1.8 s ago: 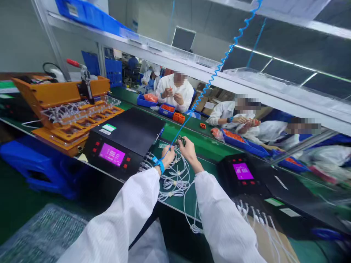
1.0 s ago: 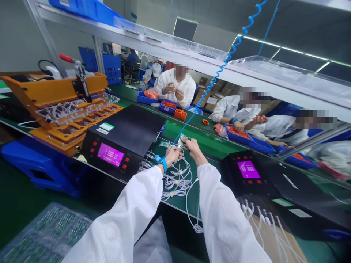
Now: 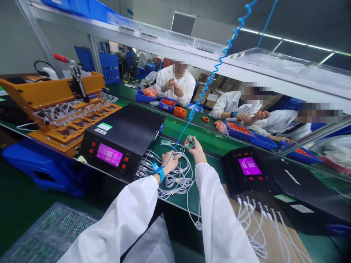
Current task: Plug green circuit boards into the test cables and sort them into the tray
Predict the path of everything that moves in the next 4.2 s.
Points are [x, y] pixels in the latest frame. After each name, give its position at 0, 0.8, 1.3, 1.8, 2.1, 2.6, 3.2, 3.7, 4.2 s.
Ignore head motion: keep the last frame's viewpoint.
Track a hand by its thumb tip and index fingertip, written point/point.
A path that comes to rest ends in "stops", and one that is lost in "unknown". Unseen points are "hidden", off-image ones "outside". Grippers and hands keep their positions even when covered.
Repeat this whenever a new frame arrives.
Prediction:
small bunch of green circuit boards: [189, 142] [177, 147] [178, 149] [181, 147] [180, 147] [180, 145] hidden hidden hidden
green circuit board: [166, 142] [166, 142] [166, 142] [166, 142] [166, 142] [166, 142] [172, 143] [178, 144] [176, 145]
left hand: [177, 156]/[177, 155] [174, 147]/[176, 151] [175, 149]/[177, 154] [180, 151]/[181, 150] [182, 153]/[180, 149] [178, 155]/[176, 150] [166, 145]/[165, 144] [172, 140]/[176, 144] [174, 144]/[177, 147]
right hand: [191, 134]/[192, 137] [177, 137]/[173, 143] [177, 139]/[176, 143] [183, 137]/[183, 139] [182, 137]/[184, 140] [175, 134]/[177, 138] [172, 142]/[170, 139] [182, 145]/[177, 142] [183, 147]/[174, 143]

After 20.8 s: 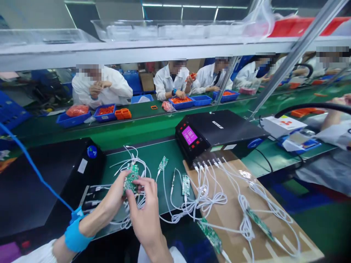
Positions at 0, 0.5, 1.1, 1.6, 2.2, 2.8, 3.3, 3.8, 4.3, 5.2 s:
stack of green circuit boards: [131, 180] [127, 149] [113, 142] [101, 131] [102, 130] [107, 133] [106, 133] [106, 133] [107, 135] [107, 132]
white test cable: [133, 157] [133, 157] [133, 157] [129, 163] [123, 164] [120, 163] [122, 163] [121, 163] [122, 164] [110, 166]
white test cable: [140, 199] [140, 199] [140, 199] [140, 199] [140, 199] [140, 199] [140, 199] [140, 199] [140, 199] [115, 184]
left hand: [136, 168]/[136, 176] [135, 148]/[132, 149] [121, 141]/[118, 143] [110, 129]/[104, 134] [107, 130]/[104, 134] [111, 133]/[108, 135] [113, 133]/[109, 135] [113, 133]/[109, 136] [114, 136]/[111, 138] [112, 136]/[109, 135]
right hand: [132, 193]/[134, 185] [122, 160]/[125, 153] [111, 150]/[121, 142] [128, 148]/[132, 143] [120, 149]/[122, 147] [120, 142]/[124, 141] [121, 140]/[124, 141] [122, 141]/[124, 143] [122, 142]/[126, 143] [124, 143]/[127, 144]

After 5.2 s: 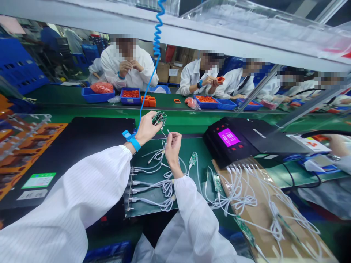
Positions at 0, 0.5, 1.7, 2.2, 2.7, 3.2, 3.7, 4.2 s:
stack of green circuit boards: [159, 118] [163, 123] [166, 124] [165, 121] [165, 121] [167, 122] stops
white test cable: [169, 173] [168, 174] [177, 164] [178, 164] stops
left hand: [162, 124]/[161, 122] [163, 127]/[162, 127] [164, 127]/[166, 127] [165, 126]/[166, 126] [164, 125]/[165, 125] [165, 126]/[168, 125] [163, 126]/[167, 127] [164, 127]/[166, 129]
right hand: [171, 133]/[170, 134] [169, 132]/[167, 129] [171, 130]/[170, 129] [173, 128]/[171, 126] [171, 127]/[169, 126] stops

